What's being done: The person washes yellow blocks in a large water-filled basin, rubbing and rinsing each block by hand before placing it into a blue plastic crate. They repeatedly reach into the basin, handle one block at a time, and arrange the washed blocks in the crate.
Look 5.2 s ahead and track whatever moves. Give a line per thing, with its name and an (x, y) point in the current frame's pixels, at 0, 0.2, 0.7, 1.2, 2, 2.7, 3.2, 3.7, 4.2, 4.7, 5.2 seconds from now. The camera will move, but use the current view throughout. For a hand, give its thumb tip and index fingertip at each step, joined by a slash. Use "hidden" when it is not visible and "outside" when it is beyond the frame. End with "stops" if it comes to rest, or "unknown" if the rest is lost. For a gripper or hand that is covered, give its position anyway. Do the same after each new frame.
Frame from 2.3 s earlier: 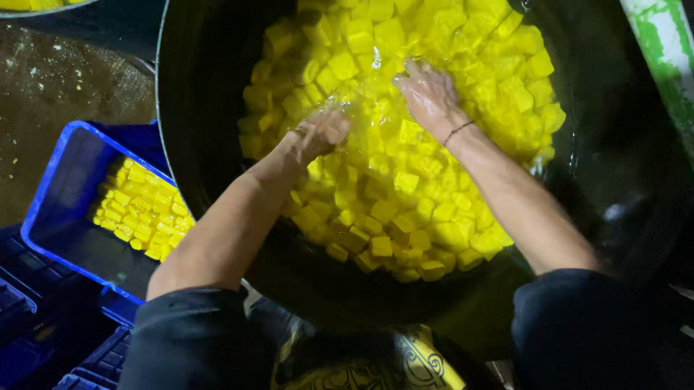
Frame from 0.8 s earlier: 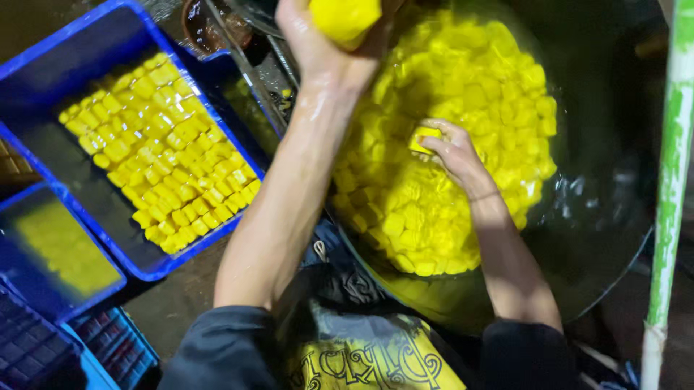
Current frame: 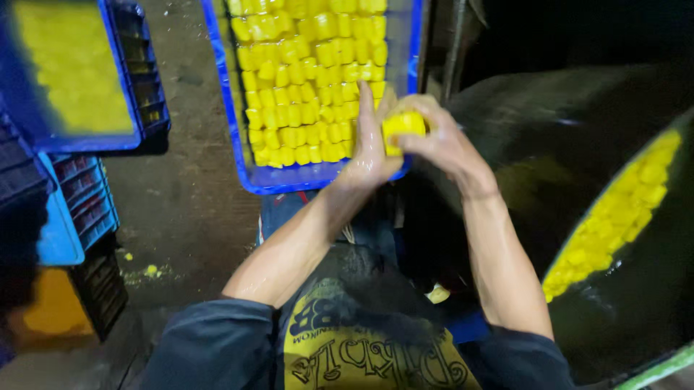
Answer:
handful of yellow blocks: (402, 129) (365, 88) hidden hidden hidden hidden hidden hidden hidden hidden hidden
handful of yellow blocks: hidden hidden hidden hidden hidden (580, 184) (597, 174) (544, 163) (461, 147) (305, 72) hidden
left hand: (356, 96)/(393, 93) (299, 76)/(318, 71) (353, 101)/(348, 107) (554, 234)/(573, 223) (497, 182)/(497, 176) (581, 153)/(587, 152) (609, 144)/(621, 151) unknown
right hand: (393, 144)/(389, 113) (346, 96)/(361, 83) (365, 129)/(375, 104) (528, 260)/(534, 249) (570, 183)/(580, 183) (594, 198)/(597, 187) (624, 180)/(625, 164) (559, 193)/(566, 169) (448, 193)/(495, 118) (284, 80)/(304, 59) (316, 93)/(314, 74)

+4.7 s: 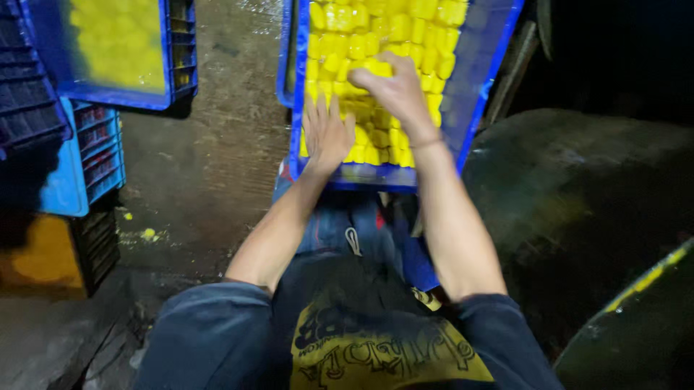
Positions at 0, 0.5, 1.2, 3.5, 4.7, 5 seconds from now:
handful of yellow blocks: hidden hidden hidden outside (384, 100) hidden
left hand: (358, 113)/(339, 91) (343, 118)/(312, 87) (514, 243)/(508, 239) outside (378, 50)/(385, 55) (399, 82)/(396, 96)
right hand: (351, 78)/(372, 60) (381, 98)/(378, 76) (508, 261)/(515, 254) (578, 267)/(580, 249) (365, 100)/(394, 80) (413, 115)/(427, 95)

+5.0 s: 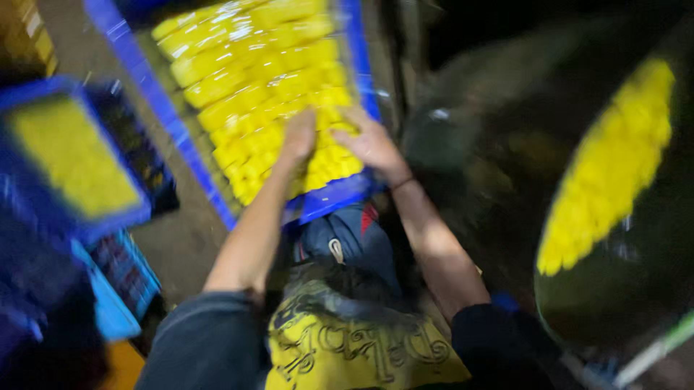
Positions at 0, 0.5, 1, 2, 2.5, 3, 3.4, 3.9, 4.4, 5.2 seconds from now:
handful of yellow blocks: hidden hidden hidden (570, 139) (589, 125) (600, 25) (451, 88) (312, 114) hidden hidden
left hand: (311, 101)/(319, 111) (560, 208)/(584, 194) (435, 202)/(433, 200) (563, 124)/(570, 109) (586, 95)/(601, 86) outside (439, 71)/(450, 39) (262, 106)/(303, 86) (281, 151)/(244, 131) (534, 227)/(543, 219)
right hand: (328, 129)/(335, 102) (543, 227)/(549, 217) (483, 225)/(479, 215) (581, 151)/(587, 140) (641, 115)/(642, 96) (516, 123)/(517, 109) (506, 206)/(526, 158) (301, 124)/(291, 106) (216, 112)/(228, 89) (528, 223)/(537, 219)

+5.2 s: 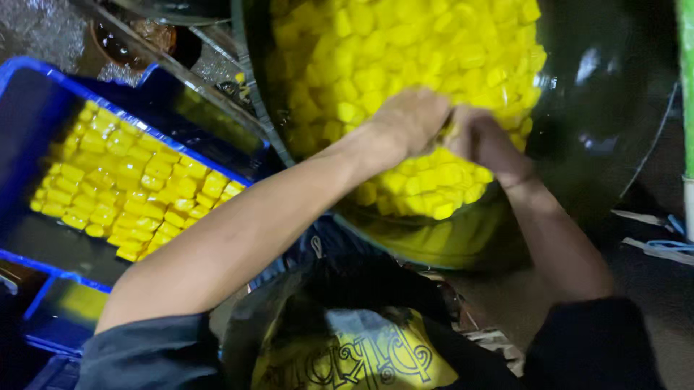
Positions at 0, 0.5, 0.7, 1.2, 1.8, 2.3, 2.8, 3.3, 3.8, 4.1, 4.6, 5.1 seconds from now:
handful of yellow blocks: hidden hidden hidden hidden (430, 24) outside (314, 76) (195, 170) (138, 149) hidden hidden hidden
left hand: (432, 140)/(437, 124) (376, 166)/(377, 159) (389, 153)/(394, 143) (391, 67)/(388, 65) outside outside unknown
right hand: (441, 135)/(448, 123) (405, 163)/(400, 154) (442, 128)/(430, 122) (435, 39)/(433, 15) (440, 25)/(440, 9) (440, 20)/(434, 13) (397, 92)/(381, 77) (192, 216)/(127, 154) (135, 171)/(137, 140) (157, 184)/(159, 150) (348, 207)/(342, 177) (421, 152)/(421, 151)

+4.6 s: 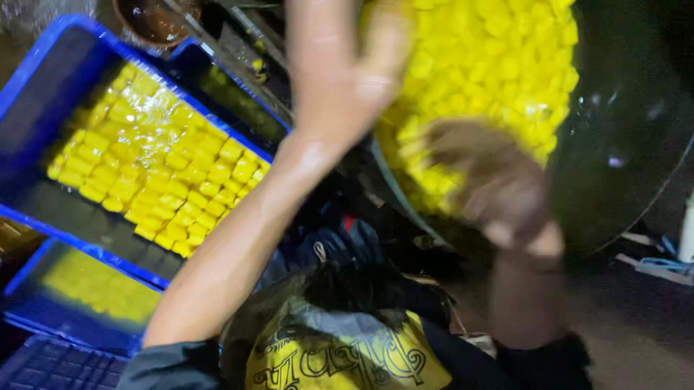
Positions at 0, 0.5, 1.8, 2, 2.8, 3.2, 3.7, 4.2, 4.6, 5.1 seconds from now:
handful of yellow blocks: hidden hidden (455, 31) (474, 28) (344, 91) (247, 139) (155, 171) hidden hidden hidden
left hand: (374, 55)/(356, 21) (404, 164)/(401, 162) (446, 4)/outside (450, 0)/outside unknown
right hand: (438, 196)/(430, 167) (441, 156)/(440, 155) (471, 37)/(473, 20) (481, 21)/outside (456, 101)/(442, 84) (262, 189)/(234, 117) (122, 189)/(127, 175) (117, 177)/(119, 157) (292, 215)/(270, 175) (442, 174)/(444, 163)

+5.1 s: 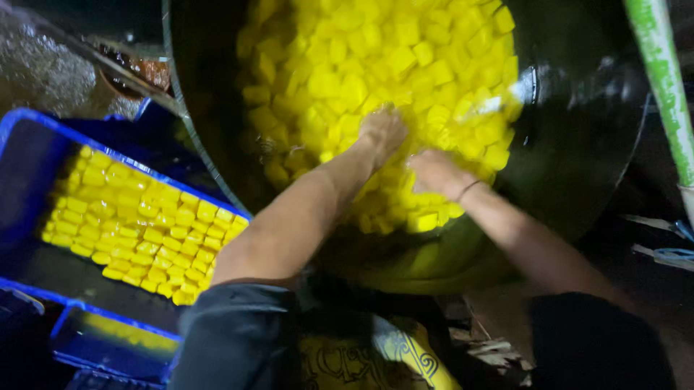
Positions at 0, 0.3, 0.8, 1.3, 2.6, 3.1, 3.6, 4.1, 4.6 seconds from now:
handful of yellow blocks: hidden hidden hidden (396, 32) (144, 72) (114, 183) (167, 219) (111, 165) hidden
left hand: (397, 138)/(396, 134) (390, 138)/(394, 133) (396, 87)/(396, 69) (370, 22)/(380, 14) (36, 56)/(55, 39) (81, 156)/(87, 135) (167, 197)/(175, 181) (195, 171)/(183, 161) (178, 203)/(153, 185)
right hand: (415, 181)/(415, 169) (421, 169)/(413, 153) outside (410, 27)/(407, 10) (332, 97)/(318, 75) (109, 239)/(86, 198) (141, 251)/(95, 212) (104, 177)/(122, 166) (161, 186)/(174, 178)

